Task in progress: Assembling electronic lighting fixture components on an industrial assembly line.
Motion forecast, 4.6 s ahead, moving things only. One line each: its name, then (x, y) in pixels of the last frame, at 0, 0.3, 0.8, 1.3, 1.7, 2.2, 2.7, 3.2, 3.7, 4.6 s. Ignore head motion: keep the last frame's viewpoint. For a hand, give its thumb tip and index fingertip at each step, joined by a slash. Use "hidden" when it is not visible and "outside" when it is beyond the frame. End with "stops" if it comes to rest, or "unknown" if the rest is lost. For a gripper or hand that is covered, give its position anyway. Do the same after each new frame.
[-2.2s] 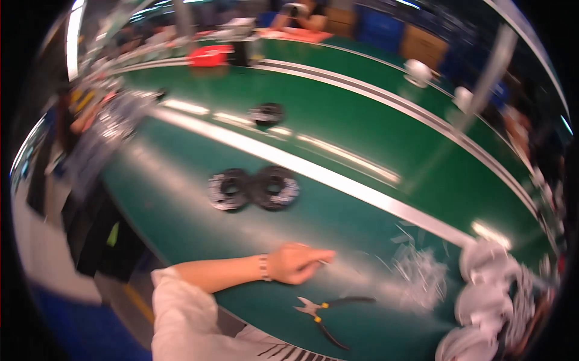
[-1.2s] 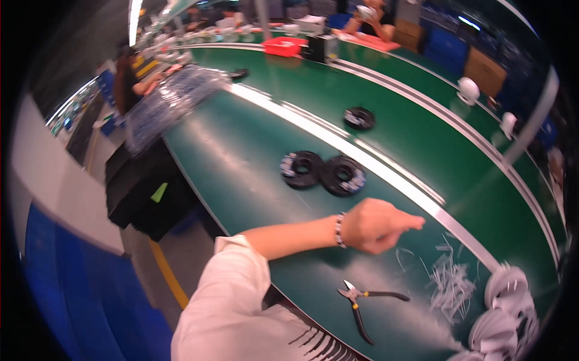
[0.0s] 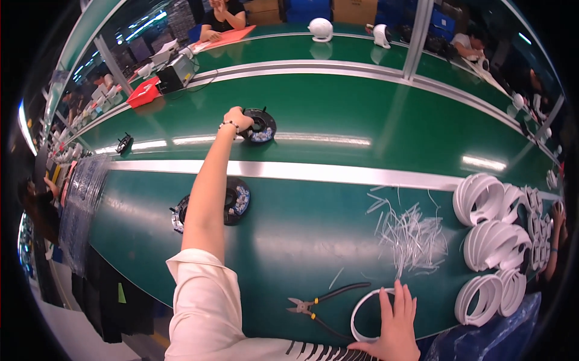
black round base with circuit board: (258, 126) (296, 127) (400, 244) (379, 247) (385, 253) (388, 253) (414, 240) (391, 151) (404, 161) (404, 161)
black round base with circuit board: (234, 199) (234, 199) (234, 199) (234, 199) (234, 199) (234, 199) (234, 199) (234, 199) (234, 199) (251, 202)
white plastic ring housing: (375, 316) (381, 318) (406, 237) (381, 246) (379, 249) (381, 248) (404, 244) (395, 156) (405, 162) (405, 162)
white plastic ring housing: hidden hidden hidden hidden hidden hidden (474, 296) (474, 296) (481, 299) (325, 316)
left hand: (249, 124)/(241, 111) (283, 128)/(277, 117) (369, 250)/(391, 209) (354, 204)/(382, 216) (343, 194)/(388, 214) (357, 220)/(382, 219) (359, 193)/(382, 218) (339, 123)/(343, 127) (272, 146)/(269, 123) (252, 192)/(259, 169)
right hand: (359, 341)/(387, 290) (363, 343)/(404, 289) (383, 251)/(429, 201) (353, 277)/(410, 210) (350, 278)/(405, 213) (349, 277)/(402, 210) (398, 246)/(419, 223) (468, 296)/(482, 291) (463, 316)/(471, 314) (311, 349)/(323, 305)

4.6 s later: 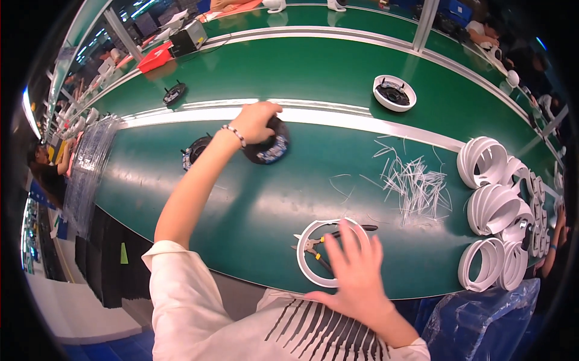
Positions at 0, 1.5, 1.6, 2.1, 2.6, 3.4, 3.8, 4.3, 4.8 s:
black round base with circuit board: (267, 141) (363, 190) (366, 188) (366, 177) (372, 175) (441, 112) stops
black round base with circuit board: (195, 153) (195, 153) (195, 153) (195, 153) (195, 153) (195, 153) (195, 153) (249, 133) (350, 140)
white plastic ring housing: (333, 252) (366, 192) (370, 190) (364, 180) (370, 177) (441, 112) stops
white plastic ring housing: hidden hidden hidden hidden (477, 245) (474, 258) (477, 263) (364, 249) (349, 235)
left hand: (268, 134)/(276, 113) (352, 144)/(384, 160) (355, 145)/(383, 160) (323, 136)/(373, 158) (338, 151)/(371, 158) (332, 84)/(322, 86) (197, 149)/(190, 132) (236, 124)/(240, 117) (328, 129)/(339, 118)
right hand: (316, 292)/(332, 237) (353, 223)/(403, 154) (355, 223)/(407, 153) (351, 225)/(389, 147) (334, 215)/(394, 156) (465, 253)/(467, 254) (476, 259)/(478, 259) (376, 291)/(376, 284) (360, 257)/(390, 215)

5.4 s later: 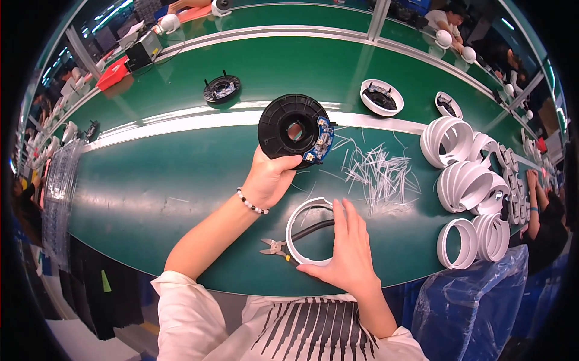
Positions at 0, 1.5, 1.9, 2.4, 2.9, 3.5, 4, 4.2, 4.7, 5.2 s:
black round base with circuit board: (295, 131) (303, 182) (303, 188) (298, 185) (305, 185) (302, 159) (299, 136) (278, 93) (278, 71) (278, 71)
black round base with circuit board: (222, 89) (222, 89) (222, 89) (222, 89) (222, 89) (222, 89) (222, 89) (222, 89) (222, 89) (332, 71)
white plastic ring housing: (317, 233) (364, 162) (312, 188) (300, 187) (307, 184) (308, 157) (299, 140) (276, 97) (276, 73) (276, 73)
left hand: (301, 159)/(294, 122) (286, 141)/(327, 147) (289, 143)/(324, 159) (272, 135)/(324, 152) (288, 155)/(324, 160) (280, 129)/(299, 138) (267, 122)/(284, 125) (248, 90)/(260, 93) (311, 69)/(311, 56) (323, 78)/(319, 70)
right hand: (307, 265)/(342, 201) (356, 203)/(385, 132) (310, 234)/(338, 144) (296, 234)/(325, 149) (305, 233)/(330, 144) (313, 197)/(314, 170) (356, 193)/(377, 159) (442, 226)/(459, 211) (433, 257)/(439, 254) (429, 271)/(436, 273)

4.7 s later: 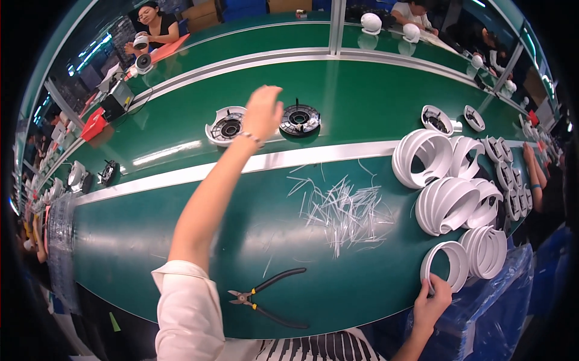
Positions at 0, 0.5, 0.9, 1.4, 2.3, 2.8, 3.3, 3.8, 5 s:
black round base with circuit board: (299, 120) (295, 119) (233, 199) (224, 204) (233, 229) (220, 243) (208, 251) (209, 256) (247, 279)
white plastic ring housing: (442, 268) (433, 282) (258, 297) (257, 268) (246, 235) (218, 246) (206, 255) (208, 258) (244, 267)
left hand: (276, 105)/(274, 90) (290, 112)/(286, 104) (225, 182)/(231, 176) (214, 192)/(219, 184) (235, 222)/(227, 197) (202, 207)/(237, 210) (186, 206)/(242, 212) (203, 226)/(239, 220) (234, 229)/(273, 242)
right hand: (425, 283)/(431, 280) (414, 309)/(422, 310) (287, 327)/(287, 319) (258, 293)/(268, 267) (246, 265)/(303, 204) (231, 285)/(265, 203) (235, 284)/(231, 217) (233, 287)/(249, 217) (289, 267)/(288, 238)

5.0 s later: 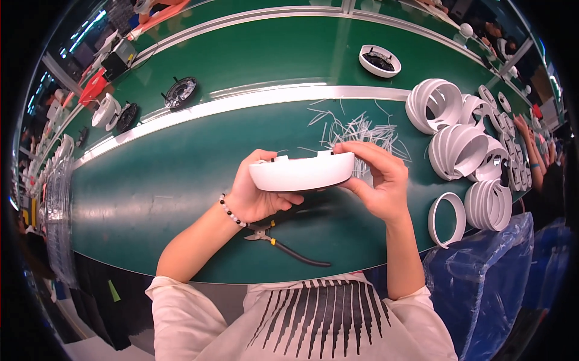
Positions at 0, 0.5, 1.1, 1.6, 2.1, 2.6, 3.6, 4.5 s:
black round base with circuit board: (303, 188) (328, 113) (349, 52) stops
black round base with circuit board: (181, 93) (181, 93) (181, 93) (230, 84) (247, 77) (246, 80) (227, 166) (266, 146)
white plastic ring housing: (301, 172) (330, 113) (350, 53) stops
white plastic ring housing: (447, 219) (447, 219) (445, 221) (281, 206) (284, 203) (277, 205) (292, 148) (281, 151)
left hand: (272, 150)/(312, 165) (283, 94)/(309, 97) (279, 47)/(275, 48) (217, 82)/(208, 75) (239, 76)/(240, 73) (245, 83)/(241, 76) (272, 99)/(308, 107) (260, 115)/(296, 117)
right hand: (336, 185)/(341, 147) (381, 193)/(404, 156) (431, 239)/(438, 236) (302, 247)/(296, 241) (281, 246)/(284, 235) (280, 241)/(289, 169) (296, 195)/(352, 97) (289, 202)/(337, 108)

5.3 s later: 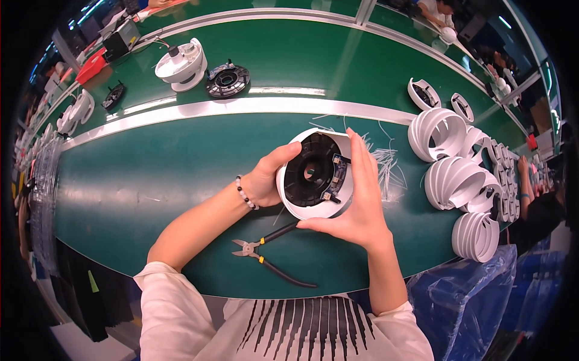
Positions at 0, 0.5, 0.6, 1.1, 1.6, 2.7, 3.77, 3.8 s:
black round base with circuit board: (313, 171) (333, 165) (344, 162) (356, 182) (352, 78) (365, 70) hidden hidden
black round base with circuit board: (227, 80) (227, 80) (227, 80) (227, 80) (227, 80) (177, 160) (184, 176) (184, 176)
white plastic ring housing: (316, 175) (335, 166) (344, 162) (357, 166) (352, 79) (366, 71) hidden hidden
black and yellow cutting pliers: (263, 250) (263, 250) (263, 250) (263, 250) (263, 250) (263, 250) (248, 29) (247, 30)
left hand: (292, 140)/(329, 145) (294, 129)/(329, 125) (295, 117)/(332, 120) (307, 139)/(335, 160) (330, 72)/(325, 71) (178, 155)/(181, 127) (240, 57)/(237, 59) (241, 56)/(239, 59)
right hand: (303, 222)/(356, 133) (302, 207)/(364, 137) (304, 204)/(365, 133) (354, 188)/(372, 157) (284, 266)/(276, 219) (295, 285)/(274, 236) (274, 19)/(266, 13) (273, 20)/(265, 15)

